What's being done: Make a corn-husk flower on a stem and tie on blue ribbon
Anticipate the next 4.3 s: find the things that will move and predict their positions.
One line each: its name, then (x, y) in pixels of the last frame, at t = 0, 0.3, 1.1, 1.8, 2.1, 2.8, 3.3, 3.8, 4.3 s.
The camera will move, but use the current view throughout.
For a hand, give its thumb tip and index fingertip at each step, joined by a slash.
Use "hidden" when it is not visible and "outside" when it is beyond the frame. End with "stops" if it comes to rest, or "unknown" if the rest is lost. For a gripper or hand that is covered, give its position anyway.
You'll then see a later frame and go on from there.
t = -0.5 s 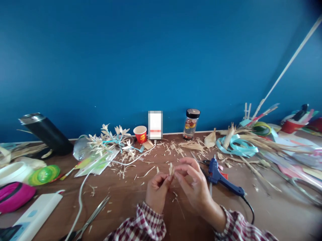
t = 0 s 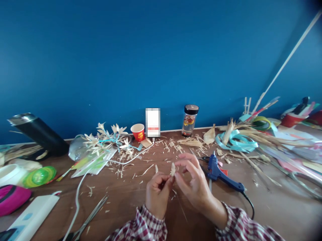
right hand: (180, 174)/(176, 167) (178, 172)/(176, 169) (179, 173)/(173, 167) (179, 178)/(177, 172) (179, 177)/(178, 176) (179, 174)/(176, 176) (179, 174)/(177, 172) (178, 174)/(176, 173) (177, 174)/(174, 177)

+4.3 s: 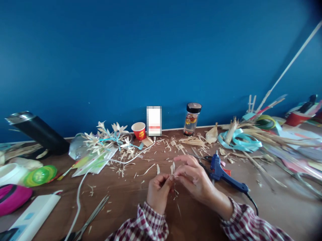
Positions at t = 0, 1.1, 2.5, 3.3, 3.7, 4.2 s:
pale corn-husk flower on a thin stem: (173, 169) (173, 170) (180, 178) (169, 165) (169, 166) (167, 164)
left hand: (174, 176)/(174, 181) (175, 176)/(175, 180) (179, 183)/(179, 187) (170, 173)/(171, 174) (172, 174)/(171, 179) (171, 173)/(171, 173)
right hand: (179, 174)/(176, 177) (180, 171)/(177, 172) (184, 182)/(180, 178) (173, 181)/(172, 184) (172, 182)/(171, 187) (175, 178)/(172, 177)

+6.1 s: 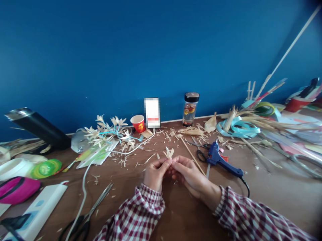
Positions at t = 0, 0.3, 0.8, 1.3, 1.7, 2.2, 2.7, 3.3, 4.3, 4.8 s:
pale corn-husk flower on a thin stem: (169, 154) (167, 154) (166, 154) (171, 159) (186, 172) (196, 160) (198, 158) (190, 171) (172, 160) (168, 157)
left hand: (171, 160)/(172, 161) (173, 160)/(173, 160) (170, 160)/(170, 164) (173, 164)/(172, 171) (176, 171)/(181, 177) (206, 167)/(200, 168) (210, 168)/(204, 173) (206, 182)/(195, 188) (181, 170)/(179, 168) (176, 164)/(176, 167)
right hand: (172, 162)/(174, 165) (171, 162)/(173, 165) (171, 163)/(171, 164) (176, 163)/(174, 161) (208, 181)/(196, 163) (221, 189)/(210, 177) (211, 213)/(208, 214) (206, 210)/(207, 216) (198, 220)/(197, 219) (187, 205)/(187, 209)

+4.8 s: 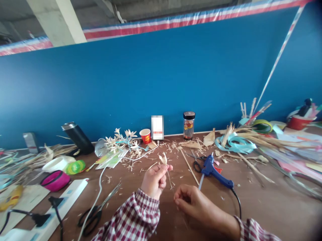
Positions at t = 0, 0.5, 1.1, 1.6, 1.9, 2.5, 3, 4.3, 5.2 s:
pale corn-husk flower on a thin stem: (164, 160) (167, 154) (174, 164) (177, 167) (176, 167) (175, 165) (173, 164) (172, 165) (169, 161)
left hand: (168, 165)/(169, 169) (170, 159)/(171, 163) (175, 170)/(174, 175) (177, 173)/(175, 178) (177, 173)/(176, 178) (175, 169)/(177, 175) (173, 167)/(175, 176) (174, 168)/(175, 174) (171, 165)/(169, 171)
right hand: (176, 201)/(176, 204) (179, 161)/(177, 162) (176, 166)/(175, 161) (178, 172)/(179, 166) (179, 171)/(182, 168) (178, 168)/(178, 166) (180, 167)/(176, 168) (178, 169)/(174, 170) (180, 162)/(179, 157)

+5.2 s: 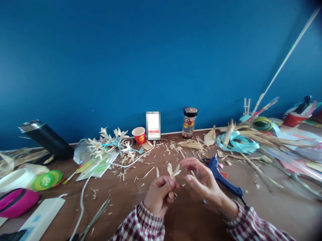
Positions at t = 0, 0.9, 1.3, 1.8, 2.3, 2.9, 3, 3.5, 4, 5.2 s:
pale corn-husk flower on a thin stem: (173, 173) (175, 176) (176, 174) (176, 174) (179, 179) (176, 175) (175, 174) (177, 176) (177, 177) (179, 179)
left hand: (177, 180)/(172, 184) (180, 184)/(175, 186) (178, 180)/(180, 185) (178, 180)/(179, 185) (181, 183)/(182, 188) (178, 182)/(179, 187) (178, 181)/(179, 185) (178, 182)/(175, 183) stops
right hand: (188, 175)/(185, 167) (180, 174)/(179, 175) (180, 173)/(181, 178) (183, 182)/(181, 186) (180, 175)/(180, 178) (180, 182)/(176, 186) (181, 185)/(177, 185) (184, 179)/(181, 169) (184, 184)/(185, 185) (183, 183)/(185, 184)

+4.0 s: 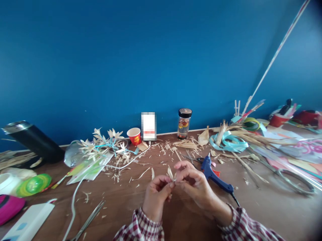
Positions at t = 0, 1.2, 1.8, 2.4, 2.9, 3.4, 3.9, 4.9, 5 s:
pale corn-husk flower on a thin stem: (172, 176) (173, 179) (172, 181) (174, 178) (177, 175) (165, 169) (154, 165) (166, 171) (169, 172)
left hand: (173, 182)/(170, 184) (174, 182)/(170, 182) (171, 185)/(169, 179) (173, 188)/(174, 188) (173, 193)/(170, 187) (165, 178)/(165, 178) (156, 172)/(156, 172) (168, 177)/(170, 179) (170, 178)/(173, 180)
right hand: (178, 182)/(179, 184) (177, 182)/(179, 183) (176, 184)/(178, 184) (179, 180)/(180, 181) (180, 177)/(182, 176) (182, 179)/(182, 172) (166, 194)/(167, 196) (173, 183)/(175, 173) (175, 181)/(176, 173)

